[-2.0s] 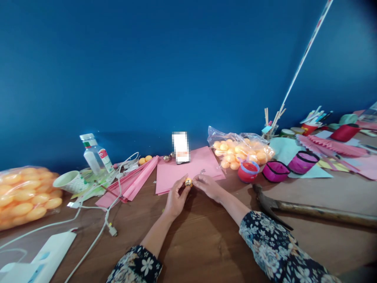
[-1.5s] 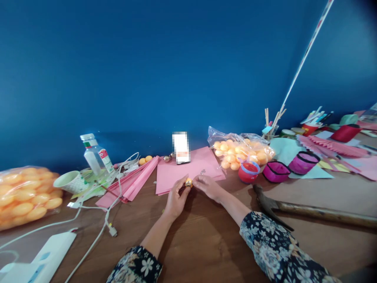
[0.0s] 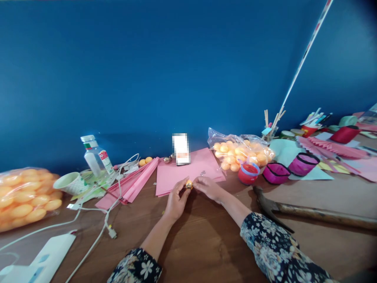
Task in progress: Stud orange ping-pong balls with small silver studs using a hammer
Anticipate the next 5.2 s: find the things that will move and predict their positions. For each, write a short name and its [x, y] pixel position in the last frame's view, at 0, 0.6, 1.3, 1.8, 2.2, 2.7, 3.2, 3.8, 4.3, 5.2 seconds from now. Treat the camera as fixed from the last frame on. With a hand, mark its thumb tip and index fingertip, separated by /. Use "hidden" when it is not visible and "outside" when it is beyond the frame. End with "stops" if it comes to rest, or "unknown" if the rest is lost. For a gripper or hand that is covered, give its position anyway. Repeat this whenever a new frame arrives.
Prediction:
right hand: [193, 184]/[194, 188] [193, 183]/[194, 187] [193, 183]/[194, 187] [192, 183]/[194, 187] [192, 183]/[193, 187] [193, 183]/[193, 187] [193, 182]/[194, 186] [219, 189]/[217, 189] [275, 241]/[270, 239] outside

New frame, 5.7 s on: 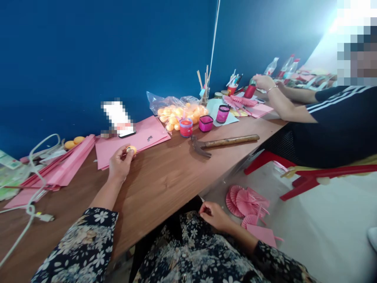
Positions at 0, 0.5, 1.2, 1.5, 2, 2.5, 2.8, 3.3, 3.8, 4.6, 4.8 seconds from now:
right hand: [203, 214]/[201, 215] [202, 200]/[203, 198] [166, 174]/[167, 173] [137, 147]/[137, 148] [138, 144]/[136, 145] [132, 147]/[134, 149] stops

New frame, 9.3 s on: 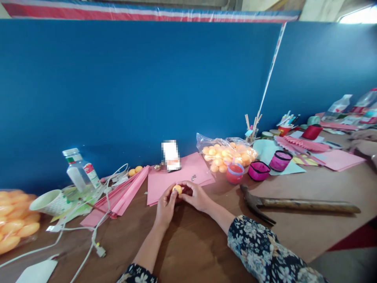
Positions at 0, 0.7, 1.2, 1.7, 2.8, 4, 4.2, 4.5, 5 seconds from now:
orange ping-pong ball with silver studs: [177, 190] [173, 200] [173, 194] [173, 194] hidden [176, 190] stops
small silver stud: [193, 178] [193, 178] [193, 179] [193, 179] [182, 189] hidden hidden hidden hidden
left hand: [176, 191]/[176, 183] [171, 191]/[178, 197] [170, 191]/[175, 186] [171, 191]/[174, 185] unknown
right hand: [181, 194]/[178, 184] [198, 177]/[196, 175] [198, 177]/[196, 175] [197, 177]/[196, 177] [185, 188]/[183, 189] [181, 191]/[181, 193] stops

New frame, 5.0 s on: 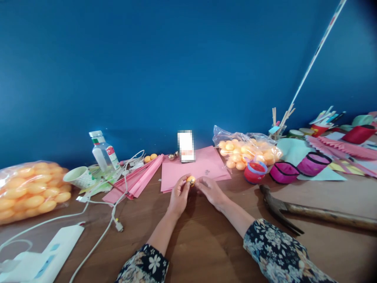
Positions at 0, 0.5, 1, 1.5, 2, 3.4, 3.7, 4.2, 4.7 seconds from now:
right hand: [195, 183]/[196, 186] [195, 182]/[196, 186] [195, 183]/[195, 186] [195, 183]/[196, 186] [195, 182]/[196, 185] [196, 182]/[194, 176] [195, 185]/[194, 177] [194, 188]/[192, 180] [195, 185]/[194, 176]

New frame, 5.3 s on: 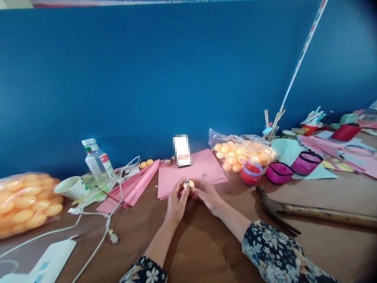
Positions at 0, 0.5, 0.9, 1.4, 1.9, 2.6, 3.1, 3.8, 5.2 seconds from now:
right hand: [192, 189]/[190, 182] [192, 190]/[190, 182] [191, 192]/[190, 181] [191, 194]/[189, 183] [192, 192]/[192, 182] [192, 192]/[191, 184] [191, 192]/[191, 185] [192, 193]/[193, 183] [210, 174]/[206, 172]

